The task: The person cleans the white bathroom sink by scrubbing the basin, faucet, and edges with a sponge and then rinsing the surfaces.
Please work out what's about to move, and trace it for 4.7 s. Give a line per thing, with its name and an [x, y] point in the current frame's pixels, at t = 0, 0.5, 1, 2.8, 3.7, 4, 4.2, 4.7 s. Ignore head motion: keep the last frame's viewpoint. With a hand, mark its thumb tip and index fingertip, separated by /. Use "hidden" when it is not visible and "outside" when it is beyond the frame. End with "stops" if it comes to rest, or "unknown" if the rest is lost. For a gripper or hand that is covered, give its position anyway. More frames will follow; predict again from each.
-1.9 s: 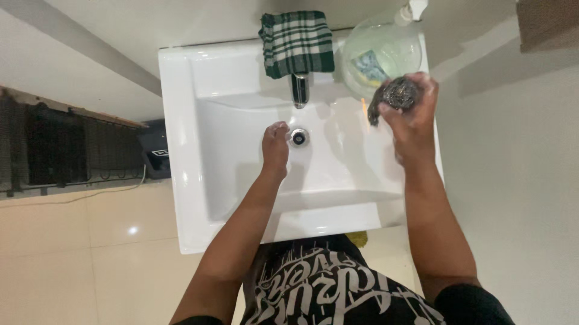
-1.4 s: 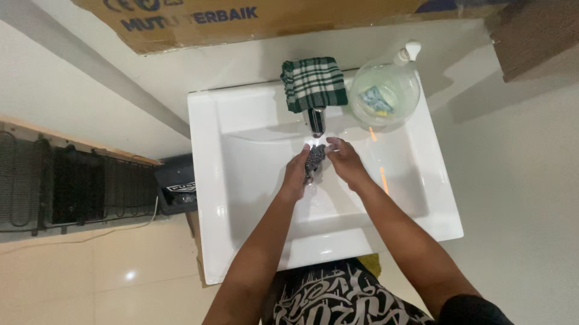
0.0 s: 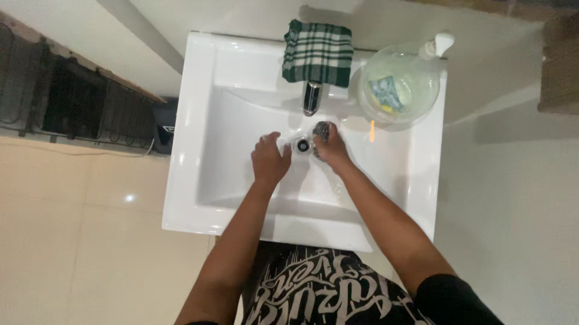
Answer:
steel wool scrubber: [320, 134] [280, 177] [275, 163] [306, 113] [286, 104] [263, 105] [284, 106] [290, 103]
left hand: [287, 144]/[278, 136] [223, 147]/[217, 128] [223, 153]/[219, 132] [223, 149]/[220, 130] stops
right hand: [314, 136]/[320, 125] [285, 184]/[281, 169] [279, 177]/[278, 168] [313, 113]/[328, 114] [276, 103]/[298, 107] [263, 103]/[284, 108] [275, 103]/[293, 109] [282, 98]/[299, 108]

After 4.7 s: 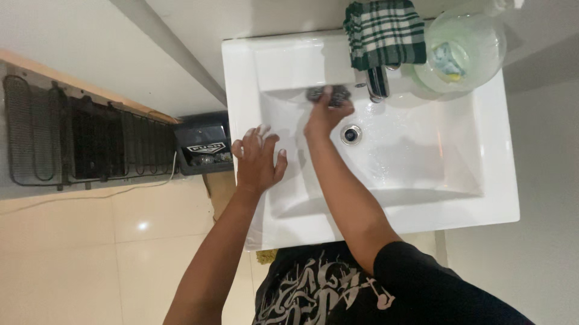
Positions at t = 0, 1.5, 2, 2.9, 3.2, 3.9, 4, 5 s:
steel wool scrubber: [328, 95] [342, 101] [340, 103] [320, 120] [294, 144] [290, 114] [270, 118] [276, 144]
left hand: [281, 152]/[276, 138] [280, 151]/[275, 137] [281, 152]/[275, 138] [279, 152]/[274, 138] [277, 151]/[272, 137] [274, 150]/[269, 136] [274, 151]/[268, 135] [276, 150]/[264, 133]
right hand: [322, 91]/[336, 98] [341, 95]/[358, 99] [333, 100]/[349, 101] [312, 136]/[317, 119] [296, 146]/[300, 131] [282, 129]/[292, 113] [274, 126]/[283, 113] [282, 152]/[281, 137]

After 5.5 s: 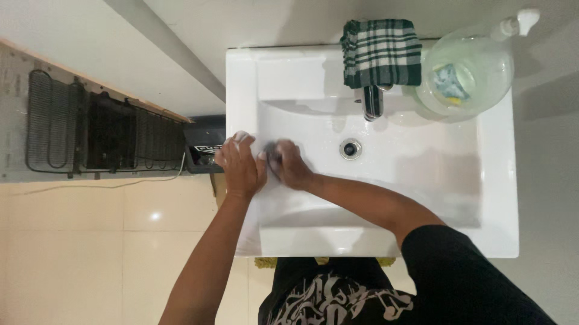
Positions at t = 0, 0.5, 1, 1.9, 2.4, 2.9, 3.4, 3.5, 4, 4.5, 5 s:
steel wool scrubber: [272, 154] [278, 160] [280, 155] [273, 150] [274, 168] [271, 189] [272, 193] [278, 199] [293, 166] [297, 167] [337, 193]
left hand: [262, 154]/[252, 137] [258, 150]/[247, 136] [253, 150]/[250, 138] [253, 149]/[254, 138] [252, 148]/[255, 140] stops
right hand: [277, 158]/[280, 144] [285, 166]/[286, 150] [288, 163]/[288, 146] [277, 163]/[282, 140] [276, 177]/[280, 156] [274, 200]/[277, 176] [275, 213]/[280, 182] [282, 216]/[280, 187] [307, 179]/[297, 159] [306, 174]/[300, 154] [349, 198]/[330, 185]

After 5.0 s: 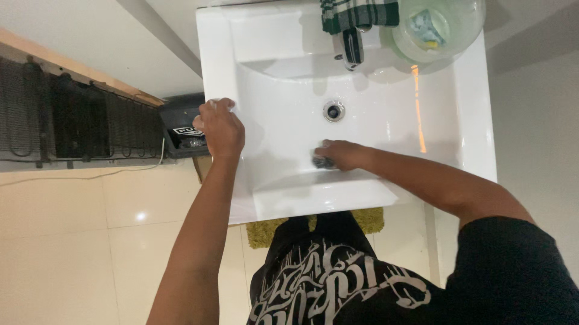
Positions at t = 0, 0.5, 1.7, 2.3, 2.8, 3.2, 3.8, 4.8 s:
steel wool scrubber: [323, 160] [321, 158] [253, 88] [250, 142] [261, 164] [281, 150] [273, 105] [268, 75]
left hand: [228, 114]/[233, 104] [227, 114]/[232, 105] [227, 114]/[232, 107] [222, 114]/[228, 108] [225, 115]/[230, 108] [225, 114]/[231, 108] [291, 141]/[292, 116] [271, 61]/[270, 79]
right hand: [335, 164]/[315, 153] [335, 160]/[310, 155] [256, 107]/[264, 82] [255, 153]/[252, 137] [275, 165]/[268, 162] [291, 160]/[282, 143] [346, 128]/[354, 104] [437, 118]/[446, 93]

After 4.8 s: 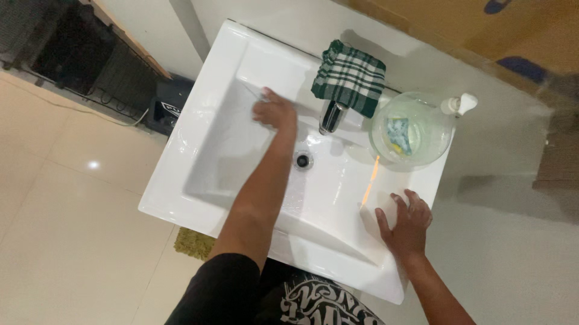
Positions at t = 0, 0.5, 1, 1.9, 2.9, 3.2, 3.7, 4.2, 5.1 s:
steel wool scrubber: [264, 99] [302, 114] [290, 115] [307, 126] [294, 121] [298, 119] [297, 120] [288, 148] [313, 183]
left hand: [272, 90]/[265, 103] [305, 110]/[302, 119] [291, 114]/[282, 115] [229, 97]/[236, 83] [218, 90]/[224, 78] [219, 90]/[225, 76] [220, 90]/[226, 75] [219, 89]/[225, 77] [216, 89]/[221, 76]
right hand: [379, 213]/[395, 196] [382, 214]/[398, 200] [384, 213]/[397, 198] [299, 125]/[315, 124] [287, 125]/[300, 118] [293, 119]/[309, 120] [289, 119]/[305, 117] [278, 155]/[291, 148] [311, 201]/[308, 192]

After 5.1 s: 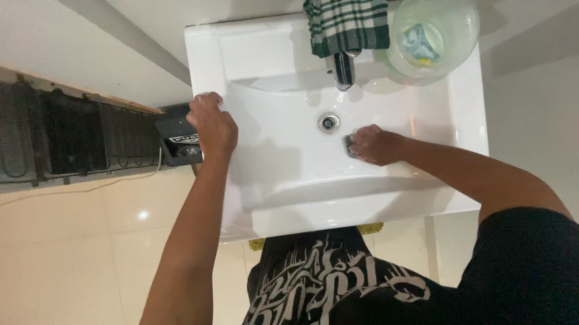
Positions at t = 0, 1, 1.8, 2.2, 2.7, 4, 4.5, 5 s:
steel wool scrubber: [351, 145] [298, 187] [348, 176] [277, 189] [281, 186] [301, 175] [377, 169] [317, 156]
left hand: [223, 114]/[221, 99] [248, 142]/[233, 131] [246, 151]/[232, 142] [246, 152]/[233, 142] [245, 155]/[233, 146] [242, 158]/[232, 149] [244, 162]/[234, 151] [239, 163]/[230, 150]
right hand: [358, 163]/[351, 156] [301, 193]/[296, 189] [343, 182]/[340, 178] [274, 191]/[279, 189] [276, 189]/[279, 183] [297, 177]/[308, 171] [361, 174]/[372, 164] [313, 173]/[315, 154]

